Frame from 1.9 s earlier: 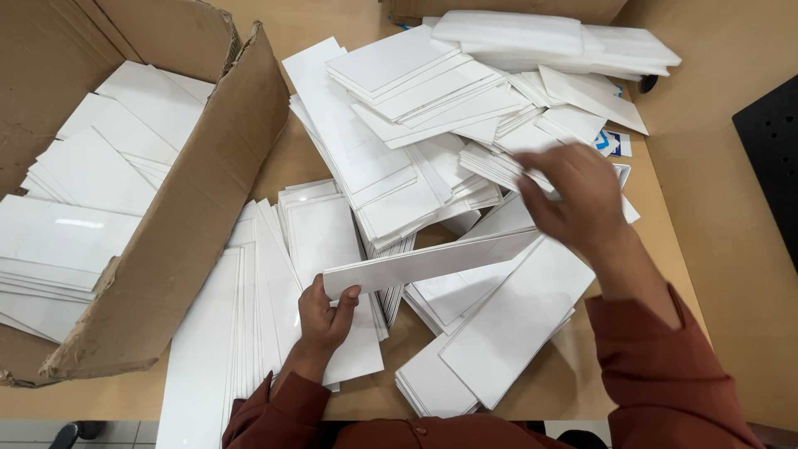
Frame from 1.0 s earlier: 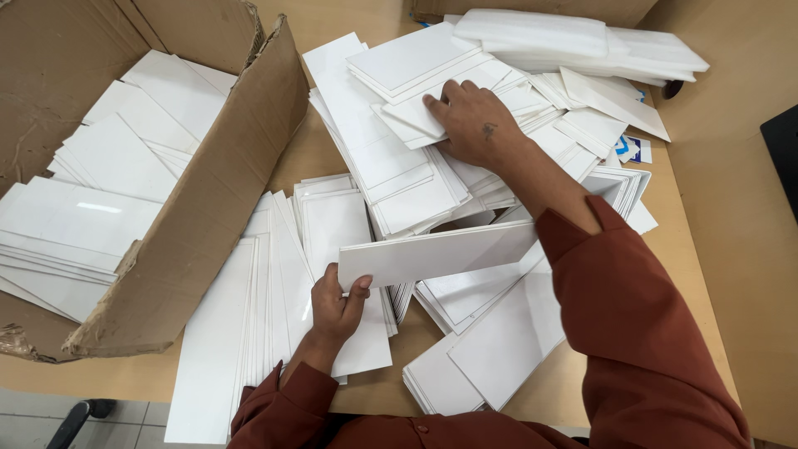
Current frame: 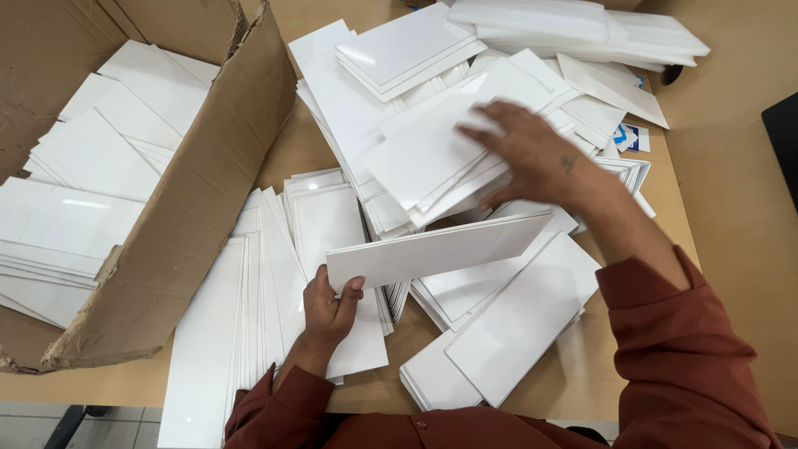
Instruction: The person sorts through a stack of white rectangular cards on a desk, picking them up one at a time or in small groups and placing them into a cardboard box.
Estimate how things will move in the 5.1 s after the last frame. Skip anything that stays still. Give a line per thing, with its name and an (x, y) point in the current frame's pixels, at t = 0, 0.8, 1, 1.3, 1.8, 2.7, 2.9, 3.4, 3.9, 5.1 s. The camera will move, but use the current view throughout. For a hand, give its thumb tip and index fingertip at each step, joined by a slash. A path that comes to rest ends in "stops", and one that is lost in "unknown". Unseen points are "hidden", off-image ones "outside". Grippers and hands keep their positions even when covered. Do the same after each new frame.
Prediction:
stack of white cards: (436, 251) (437, 248) (436, 247) (438, 250) (437, 251) (435, 253) (435, 253) (433, 253) (435, 253) (437, 274)
loose bunch of white cards: (455, 140) (436, 120) (435, 121) (432, 127) (424, 127) (423, 131) (436, 130) (436, 135) (440, 138) (463, 145)
right hand: (482, 214)/(455, 128) (473, 160)/(471, 94) (467, 167)/(465, 87) (477, 180)/(470, 96) (471, 171)/(477, 96) (454, 185)/(472, 91) (460, 190)/(478, 92) (463, 188)/(478, 99) (478, 187)/(484, 94) (506, 227)/(486, 200)

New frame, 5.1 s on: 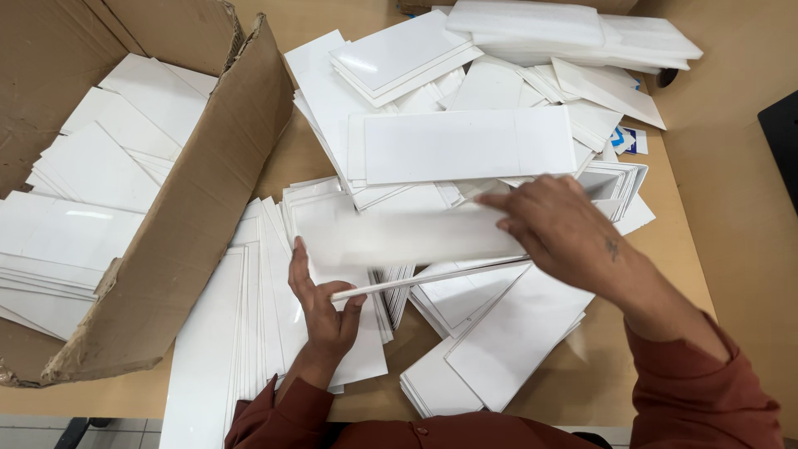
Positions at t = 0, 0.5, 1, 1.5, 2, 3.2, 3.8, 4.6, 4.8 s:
stack of white cards: (436, 277) (437, 265) (428, 251) (437, 278) (432, 291) (430, 306) (318, 299) (45, 158) (101, 108)
single white card: (405, 237) (435, 232) (445, 255) (456, 280) stops
left hand: (363, 286)/(347, 281) (356, 291)/(336, 277) (349, 276)/(324, 245) (345, 289)/(332, 275) (335, 305)/(335, 287) (355, 330)/(366, 308) (189, 375)/(223, 329) (25, 165)/(12, 161) (85, 120)/(76, 115)
right hand: (502, 227)/(482, 202) (601, 242)/(610, 199) (520, 257)/(550, 212) (529, 279)/(568, 249) (518, 283)/(536, 250) (516, 283)/(524, 242) (533, 275)/(493, 242) (502, 271)/(476, 265) (502, 273)/(476, 269)

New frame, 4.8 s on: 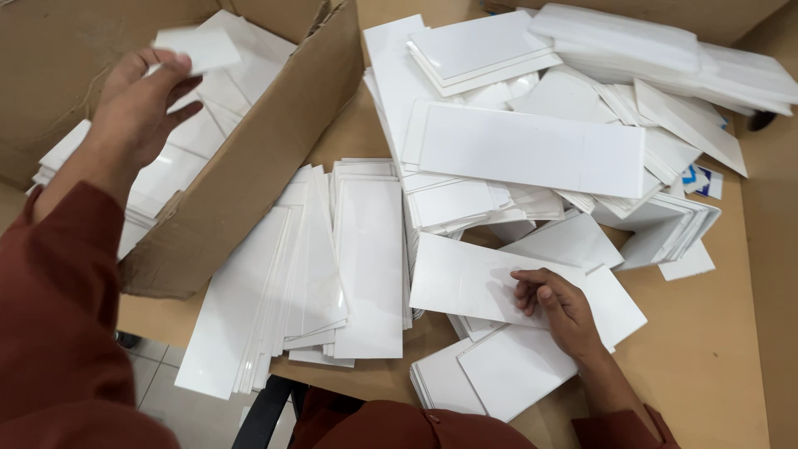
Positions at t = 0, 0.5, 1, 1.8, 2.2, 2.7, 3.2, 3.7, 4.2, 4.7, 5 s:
stack of white cards: (199, 52) (243, 60) stops
single white card: (496, 283) (496, 283) (500, 278) (502, 271) (507, 273) (507, 273) (504, 276) (507, 277) (513, 273) (511, 278) (480, 279)
few glossy white cards: (531, 150) (531, 150) (531, 150) (531, 150) (531, 150) (531, 150) (531, 150) (531, 150) (529, 159) (556, 204) (596, 269)
left hand: (184, 61)/(176, 56) (253, 123)/(249, 97) (456, 302)/(453, 231) (445, 276)/(452, 236) (444, 275)/(451, 236) (443, 275)/(450, 235) (445, 284)/(452, 243) (443, 281)/(452, 242) (434, 272)/(430, 233) (428, 266)/(436, 246) (398, 251)/(393, 217)
right hand: (542, 287)/(515, 277) (533, 291)/(514, 281) (511, 312)/(513, 285) (497, 311)/(528, 254) (495, 313)/(526, 256) (495, 312)/(524, 255) (499, 315)/(525, 258) (580, 251)/(622, 223) (612, 189)/(643, 161) (672, 232)/(702, 207) (639, 278)/(635, 244)

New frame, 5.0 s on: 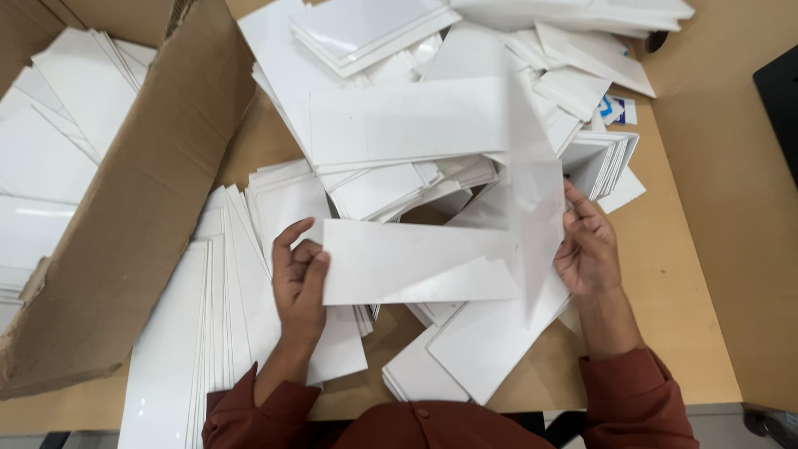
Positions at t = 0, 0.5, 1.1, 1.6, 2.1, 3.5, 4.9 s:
single white card: (418, 262) (396, 282) (390, 302) (364, 250) (365, 253) (396, 218) (418, 309)
few glossy white cards: (530, 218) (445, 298) (438, 305) (405, 291) (413, 287) (401, 246) (420, 315)
left hand: (325, 256)/(310, 222) (311, 258)/(310, 216) (318, 290)/(283, 199) (311, 287)/(295, 214) (325, 295)/(314, 217) (276, 265)/(271, 243) (291, 338)/(303, 313)
right hand: (569, 216)/(560, 184) (523, 247)/(510, 233) (509, 242)/(498, 243) (509, 248)/(504, 244) (474, 294)/(479, 231) (503, 253)/(509, 218) (509, 280)/(529, 270)

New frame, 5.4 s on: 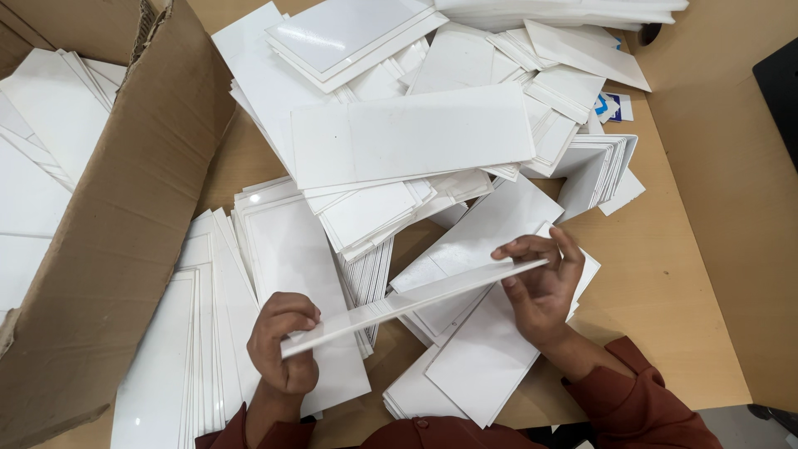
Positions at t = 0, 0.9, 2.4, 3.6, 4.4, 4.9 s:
few glossy white cards: (416, 307) (420, 312) (215, 265) (60, 80) stops
left hand: (301, 324)/(307, 318) (310, 340)/(311, 323) (190, 365)/(176, 317) (376, 248)/(368, 203) (376, 225)/(379, 193) (322, 203)/(271, 161)
right hand: (506, 276)/(546, 232) (507, 277)/(523, 263) (502, 269)/(510, 230) (474, 274)/(474, 241) (515, 162)/(548, 122) (500, 181)/(514, 153)

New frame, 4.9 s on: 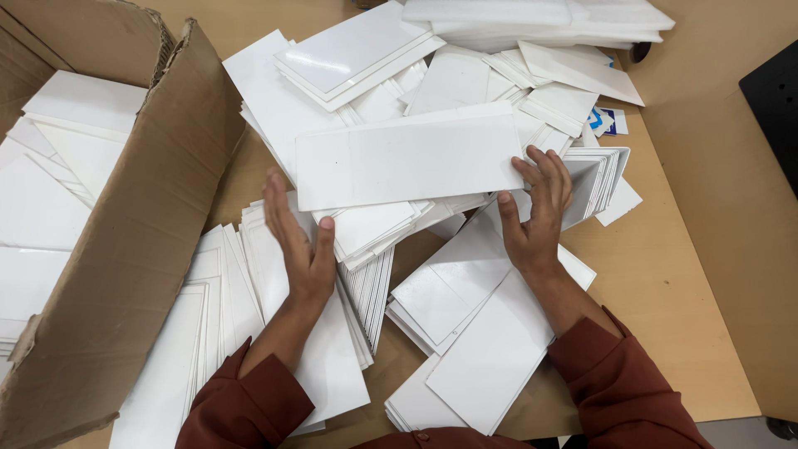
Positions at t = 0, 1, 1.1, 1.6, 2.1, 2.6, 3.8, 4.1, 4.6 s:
loose bunch of white cards: (409, 158) (406, 200) (407, 206) (424, 216) (426, 216) (428, 215) (408, 221) (436, 221) (446, 223)
white rectangular card: (505, 337) (505, 337) (505, 337) (505, 337) (503, 341) (510, 334) (533, 218) (441, 237) (447, 231)
left hand: (328, 217)/(279, 178) (312, 240)/(229, 223) (314, 242)/(231, 214) (331, 245)/(322, 225) (333, 247)/(321, 221) (333, 246)/(322, 221) (323, 237)/(327, 215) (324, 252)/(328, 219) (374, 261)/(363, 244)
right hand: (499, 193)/(512, 165) (515, 206)/(551, 161) (519, 211)/(541, 172) (513, 210)/(545, 182) (518, 253)/(538, 227) (542, 245)/(572, 232) (632, 219)/(640, 209) (524, 205)/(552, 198) (522, 198)/(559, 164)

